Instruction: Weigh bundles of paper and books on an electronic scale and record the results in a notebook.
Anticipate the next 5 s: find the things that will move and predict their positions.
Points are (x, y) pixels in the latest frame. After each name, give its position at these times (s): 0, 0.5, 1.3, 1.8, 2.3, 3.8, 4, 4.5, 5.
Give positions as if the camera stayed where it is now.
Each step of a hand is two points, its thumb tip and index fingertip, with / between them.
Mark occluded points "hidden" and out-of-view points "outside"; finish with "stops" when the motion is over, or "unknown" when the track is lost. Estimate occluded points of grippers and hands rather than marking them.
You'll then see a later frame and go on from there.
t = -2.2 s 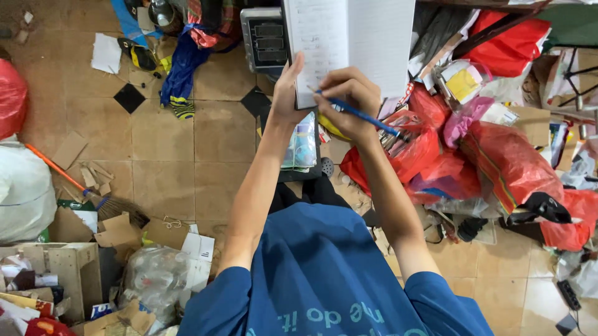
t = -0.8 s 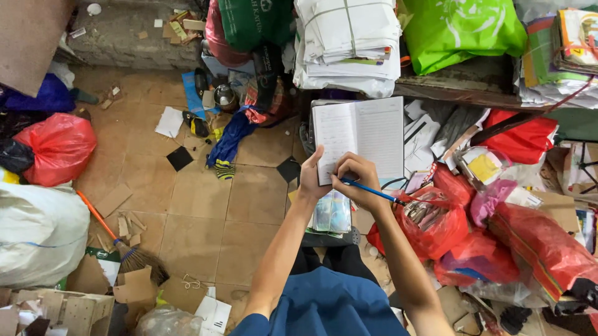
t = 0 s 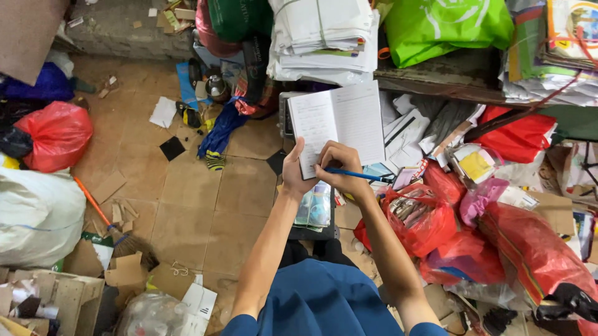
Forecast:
black-covered lined notebook: (336, 128) (338, 119) (338, 111) (343, 115) stops
blue pencil: (356, 175) (354, 166) (347, 160) (355, 162) (355, 164) (357, 163) (358, 164) (358, 167) (367, 169)
left hand: (298, 138)/(319, 132) (299, 127)/(320, 122) (295, 119)/(318, 116) (300, 116)/(324, 114) (300, 117)/(327, 116) stops
right hand: (316, 166)/(327, 168) (314, 157)/(326, 158) (307, 148)/(319, 150) (309, 148)/(322, 150) (311, 149)/(324, 151) (316, 149)/(328, 155) (315, 150)/(328, 155) (317, 149)/(328, 154) (322, 152)/(335, 157)

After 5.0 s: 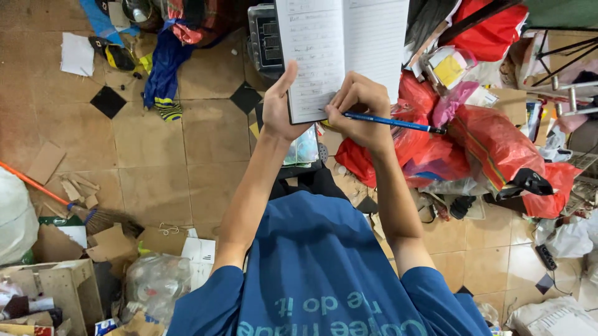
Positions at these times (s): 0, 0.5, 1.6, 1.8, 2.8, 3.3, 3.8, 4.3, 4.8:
black-covered lined notebook: (344, 51) (346, 55) (344, 57) (348, 55) (346, 55) (348, 56) (348, 57) (350, 60) (346, 65)
blue pencil: (389, 121) (384, 123) (395, 123) (398, 127) (394, 129) (396, 128) (394, 131) (409, 140) (403, 143)
left hand: (288, 63)/(322, 56) (289, 62)/(325, 54) (287, 67)/(322, 58) (288, 69)/(323, 60) (289, 68)/(322, 58) (288, 67)/(323, 57) (289, 68)/(323, 58) (289, 74)/(323, 62) (286, 78)/(319, 66)
right hand: (328, 105)/(347, 111) (326, 104)/(344, 110) (340, 104)/(357, 114) (336, 108)/(356, 116) (332, 111)/(351, 116) (335, 106)/(353, 114) (336, 106)/(353, 115) (348, 113)/(365, 123) (342, 116)/(360, 124)

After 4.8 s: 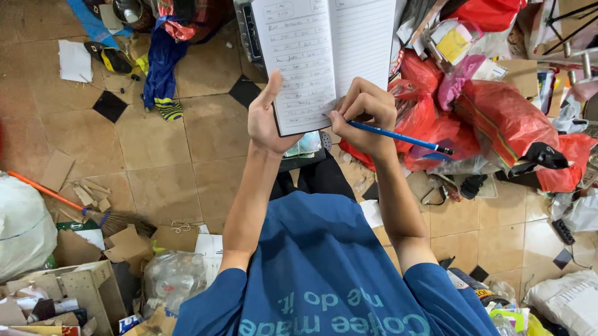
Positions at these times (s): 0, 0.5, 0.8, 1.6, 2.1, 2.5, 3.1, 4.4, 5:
black-covered lined notebook: (333, 58) (332, 58) (331, 59) (325, 60) (322, 60) (320, 58) (320, 58) (308, 52) (301, 51)
blue pencil: (394, 135) (392, 137) (393, 136) (392, 134) (393, 130) (394, 128) (392, 129) (389, 122) (391, 117)
left hand: (271, 74)/(305, 60) (270, 74)/(306, 62) (269, 76)/(305, 62) (264, 75)/(298, 59) (264, 72)/(297, 59) (264, 74)/(296, 60) (263, 76)/(294, 63) (250, 76)/(279, 59) (243, 75)/(271, 56)
right hand: (331, 111)/(350, 118) (331, 109)/(349, 118) (332, 108)/(349, 118) (331, 108)/(348, 116) (332, 109)/(351, 116) (332, 107)/(351, 114) (331, 107)/(348, 114) (325, 101)/(346, 110) (325, 96)/(347, 104)

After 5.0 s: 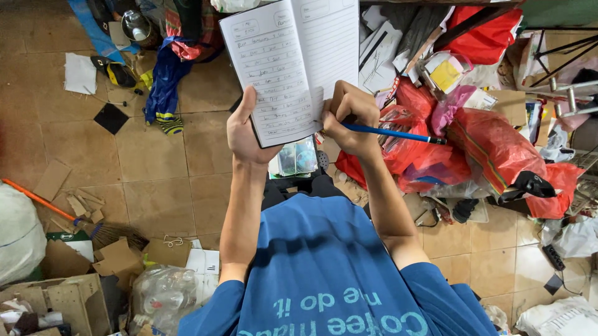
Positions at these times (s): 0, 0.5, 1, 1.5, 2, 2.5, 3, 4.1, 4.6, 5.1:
black-covered lined notebook: (303, 67) (299, 72) (279, 95) (271, 131) (298, 175) (405, 162) (413, 109) outside hidden hidden
blue pencil: (388, 133) (396, 122) (329, 82) (268, 127) (300, 174) hidden hidden hidden hidden hidden
left hand: (247, 89)/(274, 71) (244, 91)/(272, 73) (248, 113)/(266, 102) (244, 145)/(262, 135) (272, 175)/(287, 169) (384, 152)/(390, 144) (400, 117)/(388, 111) (327, 209)/(322, 211) (329, 144)/(324, 140) (263, 216)/(262, 215)
right hand: (325, 110)/(346, 119) (340, 109)/(356, 115) (314, 101)/(322, 78) (272, 148)/(273, 130) (302, 185)/(355, 149) (417, 155)/(429, 145) (424, 124)/(430, 107) (456, 5)/(460, 9) (396, 162)/(399, 158) (339, 155)/(341, 143)

